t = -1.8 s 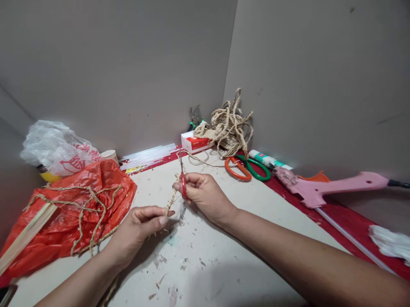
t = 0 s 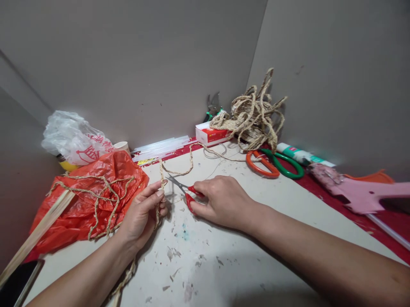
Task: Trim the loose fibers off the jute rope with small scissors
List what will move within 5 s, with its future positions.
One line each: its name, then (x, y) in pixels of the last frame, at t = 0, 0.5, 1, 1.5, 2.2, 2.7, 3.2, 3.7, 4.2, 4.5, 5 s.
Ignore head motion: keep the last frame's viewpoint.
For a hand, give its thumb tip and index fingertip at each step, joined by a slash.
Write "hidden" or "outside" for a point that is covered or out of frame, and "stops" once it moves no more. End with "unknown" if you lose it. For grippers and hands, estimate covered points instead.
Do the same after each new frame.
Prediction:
small red-handled scissors: (184, 190) (183, 197) (184, 199) (186, 199) (190, 180) (203, 169) (203, 168) (181, 198) (183, 197) (183, 193) (182, 198)
long braided jute rope strand: (162, 184) (164, 185) (166, 187) (165, 186) (187, 199) (187, 196) (180, 187) (162, 187) (164, 188) (160, 185) (163, 187)
left hand: (165, 193)/(165, 185) (166, 193)/(167, 189) (168, 195)/(168, 194) (168, 194)/(169, 194) (187, 214)/(188, 208) (180, 206)/(188, 212) (170, 196)/(172, 197) (160, 191)/(163, 191) (163, 191)/(165, 193) (158, 188)/(160, 190) (162, 191)/(162, 191)
right hand: (191, 200)/(200, 201) (190, 206)/(200, 203) (191, 207)/(201, 206) (192, 205)/(201, 206) (181, 192)/(189, 199) (189, 176)/(202, 186) (192, 174)/(204, 186) (190, 209)/(199, 205) (190, 205)/(200, 203) (192, 203)/(203, 203) (190, 208)/(198, 203)

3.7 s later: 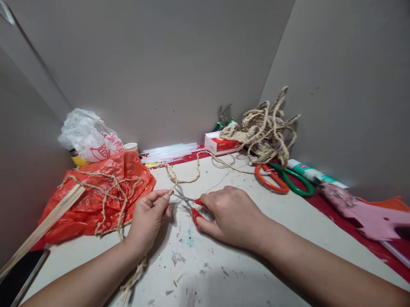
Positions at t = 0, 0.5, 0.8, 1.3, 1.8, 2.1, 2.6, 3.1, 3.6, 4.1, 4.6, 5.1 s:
small red-handled scissors: (190, 203) (191, 202) (191, 198) (190, 203) (189, 204) (188, 205) (193, 200) (190, 204) (189, 202) (190, 203) (202, 183) (211, 184)
long braided jute rope strand: (172, 190) (174, 191) (170, 188) (173, 190) (175, 194) (174, 195) (173, 192) (173, 191) (173, 195) (173, 193) (192, 203) (196, 205)
left hand: (171, 194)/(172, 194) (173, 194)/(174, 196) (168, 191)/(169, 192) (172, 194)/(171, 194) (176, 198)/(174, 199) (175, 197)/(173, 198) (173, 194)/(171, 195) (174, 196)/(173, 192) (178, 199)/(172, 196) (177, 197)/(173, 195) (188, 209)/(191, 207) (192, 212)/(191, 219)
right hand: (198, 214)/(207, 212) (199, 211)/(208, 210) (201, 209)/(211, 210) (198, 213)/(205, 210) (197, 214)/(205, 213) (197, 214)/(205, 216) (199, 207)/(210, 215) (197, 213)/(206, 210) (196, 212)/(206, 211) (197, 210)/(207, 215) (196, 194)/(202, 204) (197, 191)/(207, 200)

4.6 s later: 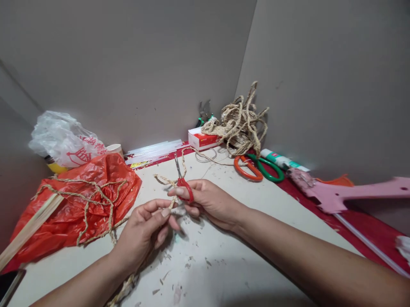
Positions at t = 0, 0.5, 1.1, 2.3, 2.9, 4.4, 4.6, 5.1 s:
small red-handled scissors: (181, 181) (190, 181) (189, 181) (193, 175) (198, 169) (174, 198) stops
long braided jute rope strand: (173, 201) (177, 203) (182, 206) (181, 200) (181, 198) (155, 189) (157, 190) (158, 191)
left hand: (169, 208)/(173, 205) (174, 210)/(174, 217) (181, 219)/(185, 226) (175, 214)/(181, 219) (175, 216)/(184, 224) (154, 195)/(157, 192) (156, 197)/(158, 193) (158, 198)/(159, 192)
right hand: (176, 192)/(183, 201) (175, 189)/(187, 196) (177, 187)/(185, 196) (181, 181)/(189, 190) (186, 176)/(193, 185) (181, 210)/(190, 207) (181, 208)/(191, 204) (183, 207)/(193, 211)

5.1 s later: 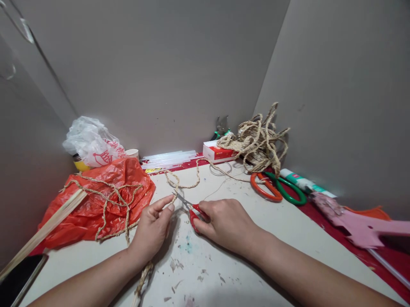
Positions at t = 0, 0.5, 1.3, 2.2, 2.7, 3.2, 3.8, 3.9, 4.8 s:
small red-handled scissors: (189, 206) (191, 206) (194, 200) (204, 194) (203, 201) (207, 202) (203, 198) (202, 199) (202, 195)
long braided jute rope strand: (174, 197) (174, 196) (185, 207) (191, 209) (192, 215) (195, 213) (192, 217) (191, 219) (190, 212)
left hand: (175, 204)/(174, 198) (175, 204)/(175, 197) (188, 221)/(185, 198) (187, 214)/(197, 219) (191, 223)/(195, 228) (189, 228)/(194, 227) (193, 224)/(195, 231) (193, 224)/(195, 230) (191, 222)/(194, 218)
right hand: (198, 216)/(207, 221) (198, 214)/(207, 222) (186, 210)/(197, 223) (192, 200)/(201, 213) (191, 211)/(200, 221) (195, 212)/(200, 215) (190, 207)/(200, 217) (190, 208)/(198, 217) (192, 201)/(206, 215)

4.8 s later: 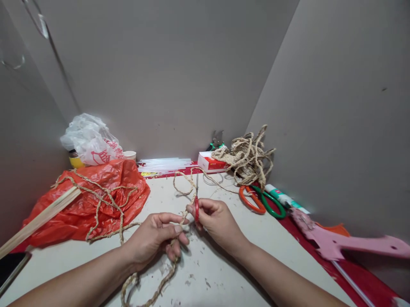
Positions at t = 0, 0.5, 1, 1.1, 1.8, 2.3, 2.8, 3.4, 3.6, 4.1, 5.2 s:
small red-handled scissors: (197, 202) (182, 216) (183, 217) (184, 216) (187, 212) (188, 211) (185, 216) (184, 219) (185, 220) (185, 220) (183, 214)
long braided jute rope strand: (184, 217) (168, 210) (169, 211) (169, 211) (166, 207) (167, 206) (168, 210) (171, 209) (170, 209) (170, 208) (168, 206)
left hand: (184, 226)/(187, 223) (172, 211)/(168, 207) (173, 211)/(169, 208) (173, 211)/(169, 207) (171, 210)/(170, 202) (171, 210)/(167, 203) (170, 209)/(167, 206) (172, 212)/(170, 211) (172, 211)/(170, 212) (172, 211)/(170, 212) (169, 207)/(168, 202)
right hand: (188, 207)/(199, 221) (190, 227)/(197, 229) (188, 225)/(196, 225) (189, 225)/(196, 226) (192, 219)/(198, 227) (194, 218)/(200, 223) (191, 226)/(198, 224) (191, 227)/(198, 226) (191, 226)/(199, 228) (191, 227)/(199, 231) (190, 223)/(196, 223)

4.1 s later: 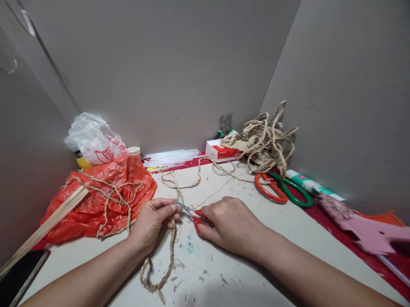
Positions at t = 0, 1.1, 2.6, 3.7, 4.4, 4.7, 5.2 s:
small red-handled scissors: (193, 214) (191, 208) (194, 206) (192, 208) (192, 207) (194, 204) (194, 204)
left hand: (179, 206)/(177, 207) (175, 202)/(175, 197) (176, 203)/(175, 199) (177, 204)/(174, 198) stops
right hand: (201, 222)/(210, 225) (200, 218)/(206, 217) (199, 214)/(209, 218) (199, 217)/(207, 215) (198, 217)/(207, 215) (200, 210)/(209, 216) (201, 213)/(211, 217)

